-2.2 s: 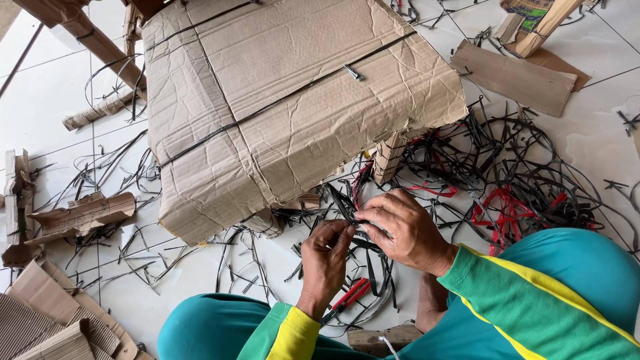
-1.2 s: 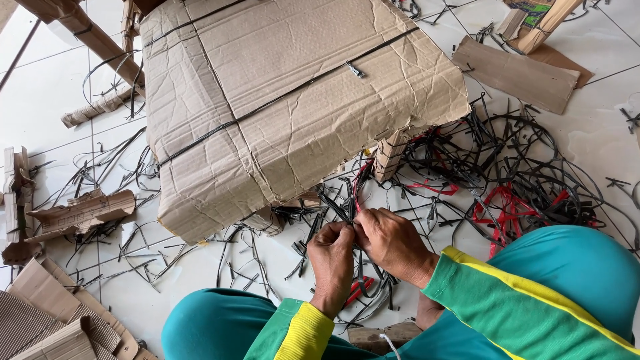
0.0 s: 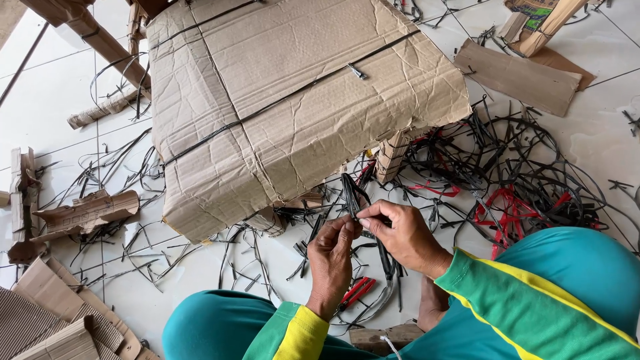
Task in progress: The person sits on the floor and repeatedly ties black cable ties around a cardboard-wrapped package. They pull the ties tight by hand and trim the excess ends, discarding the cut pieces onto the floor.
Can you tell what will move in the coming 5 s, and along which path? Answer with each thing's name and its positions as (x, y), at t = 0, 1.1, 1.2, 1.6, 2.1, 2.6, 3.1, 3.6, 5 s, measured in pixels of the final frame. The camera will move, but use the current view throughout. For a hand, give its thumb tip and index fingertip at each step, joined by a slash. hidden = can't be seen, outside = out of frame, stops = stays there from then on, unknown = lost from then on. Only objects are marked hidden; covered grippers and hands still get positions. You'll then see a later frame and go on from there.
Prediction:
left hand: (350, 224)/(357, 217) (353, 232)/(354, 232) (354, 234)/(352, 239) (351, 221)/(357, 220) (354, 225)/(356, 224) (357, 222)/(359, 224) (357, 224)/(363, 224) (345, 222)/(357, 222) (362, 236)/(362, 234)
right hand: (363, 221)/(361, 219) (378, 222)/(365, 225) (379, 222)/(366, 226) (374, 220)/(374, 223) (371, 224)/(369, 220) (369, 218)/(368, 217) (369, 219)/(369, 225) (364, 218)/(367, 223) (365, 222)/(364, 224)

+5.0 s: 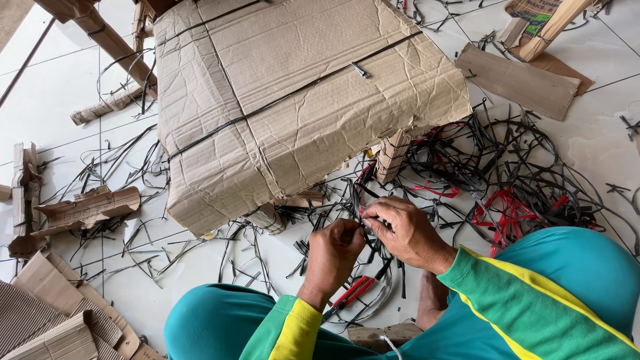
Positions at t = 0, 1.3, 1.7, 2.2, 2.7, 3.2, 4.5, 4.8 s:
right hand: (365, 218)/(364, 220) (367, 225)/(366, 224) (365, 222)/(364, 225) (364, 224)/(358, 225) (363, 229)/(361, 231) (361, 226)/(356, 234) (364, 227)/(361, 231) (364, 227)/(364, 237)

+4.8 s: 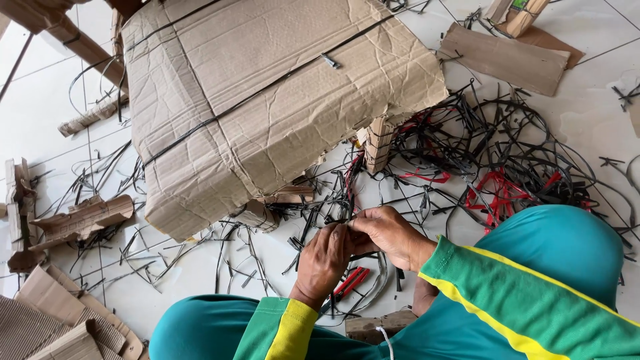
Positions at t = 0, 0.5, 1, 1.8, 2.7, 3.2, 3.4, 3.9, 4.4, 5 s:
long black plastic tie strip: (349, 222) (345, 221) (343, 219) (346, 220) (348, 214) (348, 217) (347, 202) (324, 171) (313, 169) (319, 172)
left hand: (349, 235)/(345, 227) (344, 232)/(346, 231) (342, 233)/(341, 225) (341, 230)/(343, 231) (340, 220)/(344, 224) (349, 231)/(348, 231) (337, 208)/(341, 213) (324, 184)/(325, 187) (313, 177)/(315, 181) (306, 184)/(310, 181)
right hand: (348, 222)/(348, 232) (350, 223)/(349, 226) (341, 220)/(338, 223) (352, 221)/(352, 222) (349, 214)/(350, 219) (356, 220)/(356, 223) (348, 201)/(347, 204) (330, 173)/(322, 167) (323, 170)/(326, 169) (325, 178)/(330, 182)

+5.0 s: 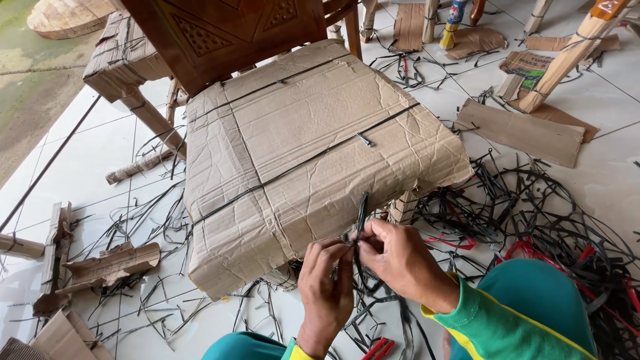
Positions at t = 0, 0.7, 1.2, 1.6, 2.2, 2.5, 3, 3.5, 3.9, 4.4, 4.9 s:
long black plastic tie strip: (356, 241) (360, 250) (365, 251) (374, 245) (365, 252) (371, 250) (375, 249) (448, 243) (455, 231) (473, 230) (446, 227)
short black plastic tie piece: hidden hidden hidden hidden (334, 223) (343, 234) (358, 251) (305, 243) (308, 244) (237, 332) hidden
left hand: (345, 253)/(349, 251) (342, 254)/(351, 248) (360, 255)/(357, 260) (340, 265)/(342, 265) (352, 253)/(359, 241) (370, 261)/(364, 252) (351, 257)/(361, 245) (291, 249)/(294, 257) (289, 251)/(294, 261) (316, 295)/(307, 277) (350, 269)/(352, 282)
right hand: (360, 246)/(364, 249) (365, 247)/(374, 251) (364, 254)/(373, 255) (370, 250)/(379, 252) (371, 249)/(357, 240) (377, 226)/(370, 238) (384, 221)/(389, 245) (464, 166)/(453, 190) (503, 155)/(464, 148) (568, 155)/(533, 141) (552, 150)/(524, 149)

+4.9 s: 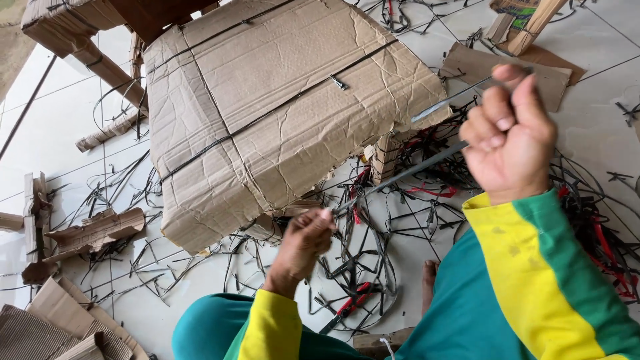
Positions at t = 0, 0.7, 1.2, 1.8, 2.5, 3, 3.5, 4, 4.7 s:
long black plastic tie strip: (420, 167) (437, 166) (324, 206) (306, 203) (311, 201) (315, 204) (316, 206) (314, 204) (324, 177)
left hand: (327, 217)/(329, 230) (301, 229)/(302, 231) (315, 196)/(327, 193) (315, 208)/(304, 226) (313, 203)/(318, 218) (316, 208)/(321, 223) (317, 210)/(318, 218) (307, 208)/(315, 212) (309, 232)/(313, 221)
right hand: (529, 76)/(500, 76) (490, 83)/(462, 102) (327, 209)/(324, 219) (309, 198)/(312, 200) (313, 196)/(311, 195) (318, 198)/(315, 197) (320, 201)/(322, 202) (319, 197)/(316, 200) (326, 172)/(326, 181)

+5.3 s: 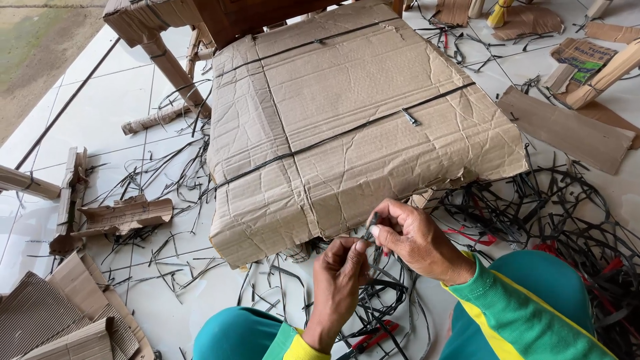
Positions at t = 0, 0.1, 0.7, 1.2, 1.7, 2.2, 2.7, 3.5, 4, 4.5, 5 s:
long black plastic tie strip: (368, 235) (368, 233) (370, 222) (360, 235) (366, 243) (359, 239) (357, 236) (357, 236) (359, 236) (357, 235) (364, 238)
left hand: (364, 243)/(369, 250) (364, 243)/(364, 252) (355, 235)/(352, 240) (362, 242)/(361, 247) (366, 245)/(364, 253) (357, 242)/(357, 248) (354, 239)/(359, 240) (360, 244)/(353, 243) (355, 241)/(337, 234) (354, 242)/(336, 237) (363, 245)/(365, 242)
right hand: (375, 230)/(372, 229) (379, 227)/(373, 223) (394, 207)/(395, 217) (367, 242)/(367, 242) (370, 238)/(371, 243) (367, 235)/(361, 231) (366, 234)/(355, 233) (366, 238)/(363, 235) (367, 237)/(368, 235) (365, 238)/(362, 236) (369, 227)/(371, 233)

